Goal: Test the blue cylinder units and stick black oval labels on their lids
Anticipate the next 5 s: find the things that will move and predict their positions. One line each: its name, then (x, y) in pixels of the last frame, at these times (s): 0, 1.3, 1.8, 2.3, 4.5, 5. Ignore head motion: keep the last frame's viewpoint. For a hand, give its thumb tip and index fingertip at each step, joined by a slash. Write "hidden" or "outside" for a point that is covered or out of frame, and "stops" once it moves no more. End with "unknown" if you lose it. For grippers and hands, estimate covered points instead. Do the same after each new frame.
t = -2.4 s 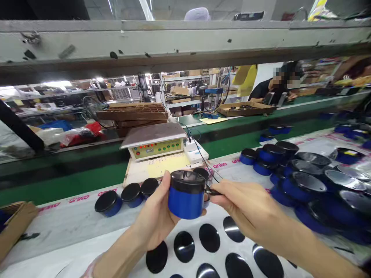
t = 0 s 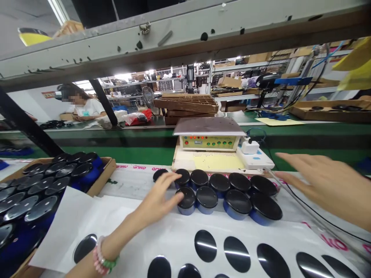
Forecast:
blue cylinder unit with black lid: (161, 176) (151, 173) (141, 174) (137, 174) hidden hidden
black test cable with plug: (301, 202) (301, 202) (301, 202) (301, 202) (319, 215) outside
left hand: (180, 197)/(181, 176) (156, 178)/(146, 159) (149, 175)/(143, 162) (156, 179)/(158, 170) unknown
right hand: (278, 180)/(272, 164) (146, 170)/(142, 164) (172, 183)/(170, 171) (191, 182)/(188, 176) (348, 210)/(360, 205) outside

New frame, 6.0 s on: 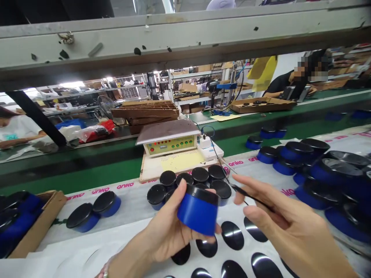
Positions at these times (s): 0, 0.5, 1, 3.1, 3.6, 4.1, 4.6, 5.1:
blue cylinder unit with black lid: (157, 196) (157, 196) (157, 196) (157, 196) (164, 205) (180, 214) (150, 217) (130, 216)
blue cylinder unit with black lid: (198, 210) (191, 205) (185, 204) hidden (147, 184) stops
black test cable with plug: (241, 192) (206, 212) (214, 212) (203, 207) (176, 210) (195, 200) (177, 184) (182, 176)
left hand: (186, 179)/(216, 194) (180, 181)/(199, 183) (202, 216)/(185, 185) unknown
right hand: (238, 207)/(231, 182) (212, 220)/(208, 213) (227, 217)/(218, 215) (198, 211)/(202, 208) (182, 217)/(180, 214) (181, 213)/(175, 201) (166, 195)/(166, 183) (179, 189)/(176, 181)

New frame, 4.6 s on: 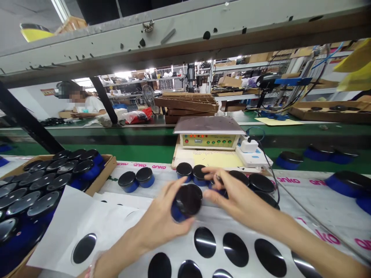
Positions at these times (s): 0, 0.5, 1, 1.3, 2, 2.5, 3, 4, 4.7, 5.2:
blue cylinder unit with black lid: (187, 202) (167, 194) (155, 188) stops
blue cylinder unit with black lid: (201, 175) (201, 175) (202, 172) (200, 171) (216, 185) (216, 193) stops
blue cylinder unit with black lid: (219, 180) (217, 181) (225, 175) (216, 183) (210, 176) (205, 171) stops
blue cylinder unit with black lid: (261, 185) (261, 185) (261, 185) (261, 185) hidden hidden hidden (261, 182) (271, 178) (161, 165)
blue cylinder unit with black lid: (238, 203) (238, 203) (238, 203) (238, 203) (238, 203) (238, 203) (244, 193) (234, 208) stops
black test cable with plug: (220, 181) (224, 174) (227, 168) hidden hidden hidden (255, 185) (264, 181) (295, 166) (278, 171)
left hand: (187, 214)/(186, 179) (180, 185)/(181, 168) (206, 182)/(200, 167) (203, 182)/(199, 167) (211, 196)/(220, 174) (214, 207)/(221, 186) (230, 215)/(232, 174) (203, 180)/(215, 166) (281, 200)/(279, 162) (166, 168)/(163, 157)
right hand: (208, 188)/(206, 176) (213, 187)/(211, 177) (220, 184)/(226, 176) (213, 188)/(216, 182) (230, 180)/(233, 175) (235, 188)/(238, 182) (246, 201)/(244, 187) (253, 181)/(262, 185) (267, 171)/(291, 177) unknown

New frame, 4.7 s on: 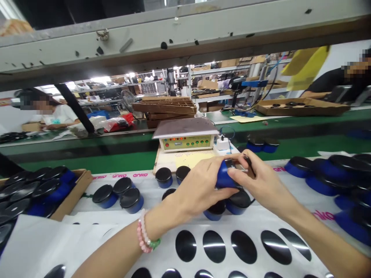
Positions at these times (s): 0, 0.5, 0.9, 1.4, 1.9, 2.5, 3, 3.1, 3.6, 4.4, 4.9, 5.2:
blue cylinder unit with black lid: (238, 202) (238, 202) (238, 202) (238, 202) (231, 192) (236, 191) stops
blue cylinder unit with black lid: (184, 175) (184, 175) (184, 175) (200, 174) (204, 173) (205, 174) hidden hidden hidden (204, 174) stops
blue cylinder unit with black lid: (210, 177) (210, 177) (211, 176) (224, 175) stops
blue cylinder unit with black lid: (230, 175) (139, 173) (139, 177) stops
blue cylinder unit with black lid: (169, 195) (169, 195) (169, 195) (169, 195) (169, 195) (169, 195) (169, 195) (169, 195) (169, 195) (169, 195) (178, 203) (170, 198)
blue cylinder unit with black lid: (164, 178) (164, 178) (166, 178) (178, 178) (189, 178) hidden hidden hidden hidden (185, 179) stops
black test cable with plug: (248, 161) (239, 166) (234, 169) (229, 172) (238, 191) (270, 162) (275, 214) (283, 216) (283, 207) (284, 191) (212, 196) (196, 193)
left hand: (239, 193)/(235, 159) (144, 176)/(142, 165) (174, 190)/(178, 161) (193, 182)/(202, 166) (184, 188)/(193, 172) (207, 169)/(211, 165) (262, 146)/(260, 138) (260, 147)/(258, 140) (338, 199)/(359, 175) (243, 147)/(240, 141) (184, 217)/(182, 187) (177, 212)/(169, 185)

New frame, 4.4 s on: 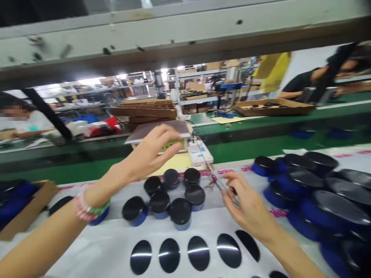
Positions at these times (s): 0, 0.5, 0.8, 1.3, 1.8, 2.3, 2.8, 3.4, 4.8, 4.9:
blue cylinder unit with black lid: (195, 198) (195, 198) (195, 198) (195, 198) (195, 198) (195, 198) (193, 193) hidden (186, 194) (186, 194)
blue cylinder unit with black lid: (160, 204) (160, 204) (160, 204) (160, 204) (160, 204) (157, 205) (156, 212) stops
blue cylinder unit with black lid: (171, 178) (171, 178) (171, 178) (171, 178) (171, 178) (171, 178) (171, 178) (174, 183) (175, 172) (171, 171)
blue cylinder unit with black lid: (134, 211) (139, 211) (126, 207) (109, 211) (116, 202) (105, 202) stops
blue cylinder unit with black lid: (153, 186) (153, 186) (153, 186) (148, 187) (142, 189) (142, 189) (159, 186) hidden hidden hidden
black test cable with plug: (233, 193) (173, 202) (153, 200) (113, 196) (139, 194) (165, 191) (190, 189) hidden (184, 163) (180, 162)
left hand: (182, 153)/(187, 146) (140, 226)/(142, 194) (132, 221)/(126, 194) (113, 217)/(108, 194) (120, 203)/(116, 189) (129, 204)/(134, 188) (163, 185)/(167, 167) (174, 193)/(178, 177) (178, 187)/(172, 154) (175, 185)/(173, 154)
right hand: (224, 191)/(226, 196) (172, 206)/(171, 205) (129, 213)/(134, 209) (106, 204)/(113, 204) (136, 188)/(144, 184) (155, 207)/(158, 201) (180, 200)/(185, 201) (176, 222)/(180, 210) (171, 171)/(174, 164) (167, 171)/(169, 164)

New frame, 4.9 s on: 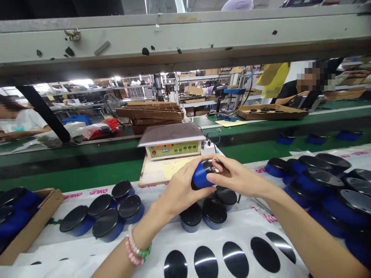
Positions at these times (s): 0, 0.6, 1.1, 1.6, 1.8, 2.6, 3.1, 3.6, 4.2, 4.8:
blue cylinder unit with black lid: (227, 198) (227, 198) (229, 191) (209, 183) (205, 179) (142, 192) stops
blue cylinder unit with black lid: (204, 175) (195, 186) (197, 187) (196, 187) (196, 187) (196, 188) (198, 187) (200, 188) (206, 182) (188, 186)
blue cylinder unit with black lid: hidden (215, 178) (215, 179) (215, 179) (215, 180) (215, 180) (215, 185) (221, 184) (220, 181) (222, 180)
blue cylinder unit with black lid: (214, 213) (214, 213) (214, 213) (214, 213) (214, 213) (214, 213) (214, 213) (214, 213) (214, 213) (224, 201)
black test cable with plug: (219, 164) (225, 172) (230, 178) (224, 166) (224, 163) (213, 177) (215, 180) (219, 180) (219, 177) (238, 159)
left hand: (215, 189)/(209, 156) (198, 196)/(192, 172) (202, 196)/(197, 173) (223, 202)/(213, 161) (214, 193)/(206, 155) (195, 187)/(190, 174) (204, 193)/(197, 176) (206, 201)/(199, 177) (216, 196)/(205, 173) (233, 222)/(223, 188)
right hand: (207, 175)/(203, 167) (214, 180)/(216, 178) (228, 189)/(231, 184) (205, 175)/(208, 173) (204, 173)/(205, 165) (214, 184)/(215, 177) (216, 190)/(213, 183) (217, 185)/(218, 180) (216, 182)/(218, 177) (227, 165)/(238, 166)

